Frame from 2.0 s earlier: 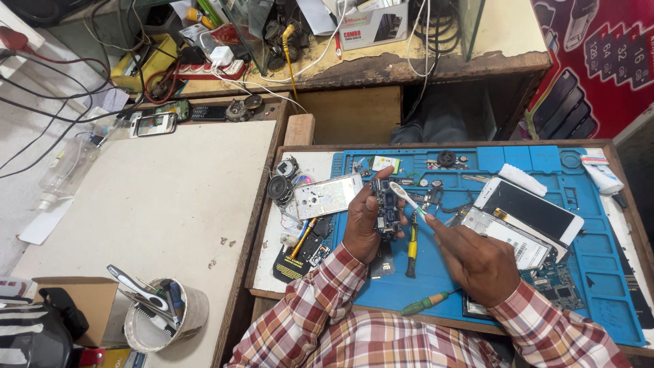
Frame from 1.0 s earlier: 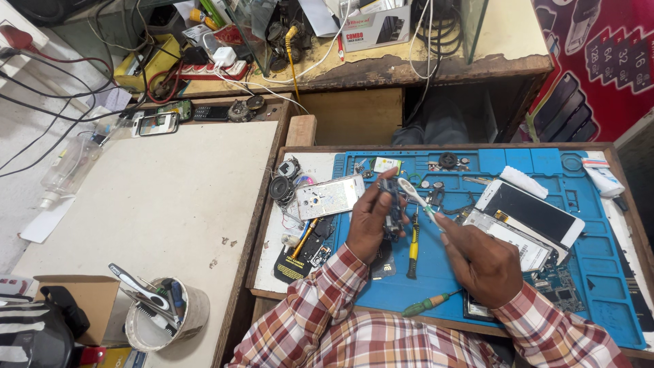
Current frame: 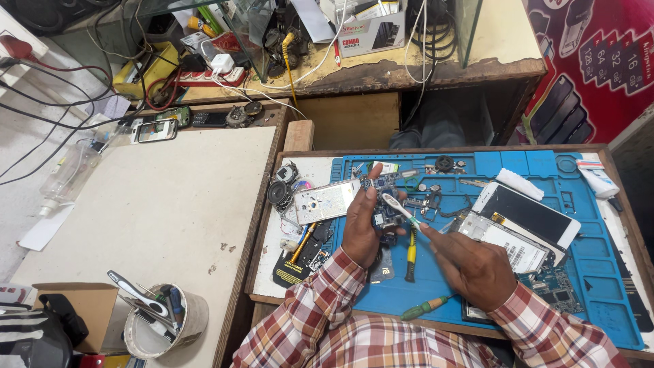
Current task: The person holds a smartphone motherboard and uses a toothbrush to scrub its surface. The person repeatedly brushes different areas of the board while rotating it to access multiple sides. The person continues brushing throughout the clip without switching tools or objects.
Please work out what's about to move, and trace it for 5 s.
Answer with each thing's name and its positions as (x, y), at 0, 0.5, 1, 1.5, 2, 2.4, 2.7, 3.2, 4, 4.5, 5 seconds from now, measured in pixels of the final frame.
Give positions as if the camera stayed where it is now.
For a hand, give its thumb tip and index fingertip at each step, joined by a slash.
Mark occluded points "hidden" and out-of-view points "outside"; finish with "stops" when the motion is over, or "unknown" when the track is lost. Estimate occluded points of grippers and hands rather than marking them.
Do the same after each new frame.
dark blue smartphone motherboard: (385, 203) (383, 196) (396, 216) (400, 219) (401, 218) (403, 221) (405, 221) (395, 209) (391, 206) (393, 209) (393, 210)
white and green toothbrush: (416, 222) (438, 206) (472, 190) (460, 199) (468, 194) (465, 195) (468, 192) (463, 199) (416, 223) stops
left hand: (368, 188)/(380, 167) (363, 186)/(376, 167) (371, 188)/(407, 191) (384, 195)/(410, 196) (403, 208)/(414, 195) (387, 198)/(416, 196) (394, 203)/(418, 192) (380, 193)/(400, 180) (367, 190)/(395, 172) (367, 189)/(399, 175) (368, 188)/(402, 176)
right hand: (436, 254)/(425, 224) (452, 236)/(442, 209) (470, 225)/(460, 210) (459, 231)/(449, 223) (462, 225)/(459, 215) (460, 227)/(457, 222) (465, 226)/(459, 220) (471, 228)/(481, 189) (435, 253)/(425, 227) stops

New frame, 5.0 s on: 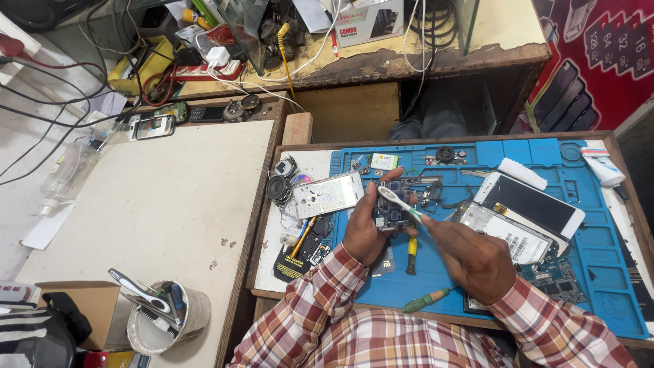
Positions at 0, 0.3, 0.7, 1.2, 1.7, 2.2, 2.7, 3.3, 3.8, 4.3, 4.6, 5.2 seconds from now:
dark blue smartphone motherboard: (392, 204) (389, 204) (385, 202) (384, 201) (387, 203) (379, 198) (375, 198) (397, 214) (389, 201) (392, 200) (386, 187) (404, 215)
white and green toothbrush: (416, 214) (411, 216) (420, 210) (422, 208) (427, 206) (450, 197) (438, 200) (463, 190) (391, 238) (426, 213) (442, 201) (468, 183)
left hand: (366, 183)/(401, 169) (363, 183)/(397, 170) (358, 181)/(390, 166) (357, 181)/(389, 167) (360, 181)/(393, 168) (350, 181)/(381, 167) (346, 181)/(376, 166) (375, 189)/(406, 181) (371, 184)/(394, 168) (381, 184)/(397, 168) (366, 173)/(387, 156) (387, 192)/(415, 184)
right hand: (438, 246)/(426, 219) (436, 247)/(423, 220) (441, 239)/(429, 213) (441, 242)/(431, 212) (443, 237)/(436, 210) (458, 222)/(456, 193) (455, 226)/(445, 200) (463, 219)/(458, 206) (460, 292)/(412, 274) outside outside (460, 213)/(457, 193)

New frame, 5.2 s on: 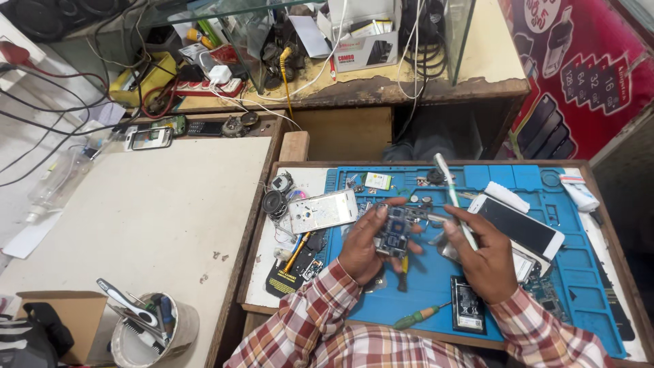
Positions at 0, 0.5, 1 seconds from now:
white and green toothbrush: (455, 199) (431, 211) (424, 211)
left hand: (379, 207)/(405, 200) (396, 219)/(387, 194) (391, 219)/(388, 206)
right hand: (448, 227)/(445, 208) (444, 235)/(430, 243) (436, 241)/(424, 244)

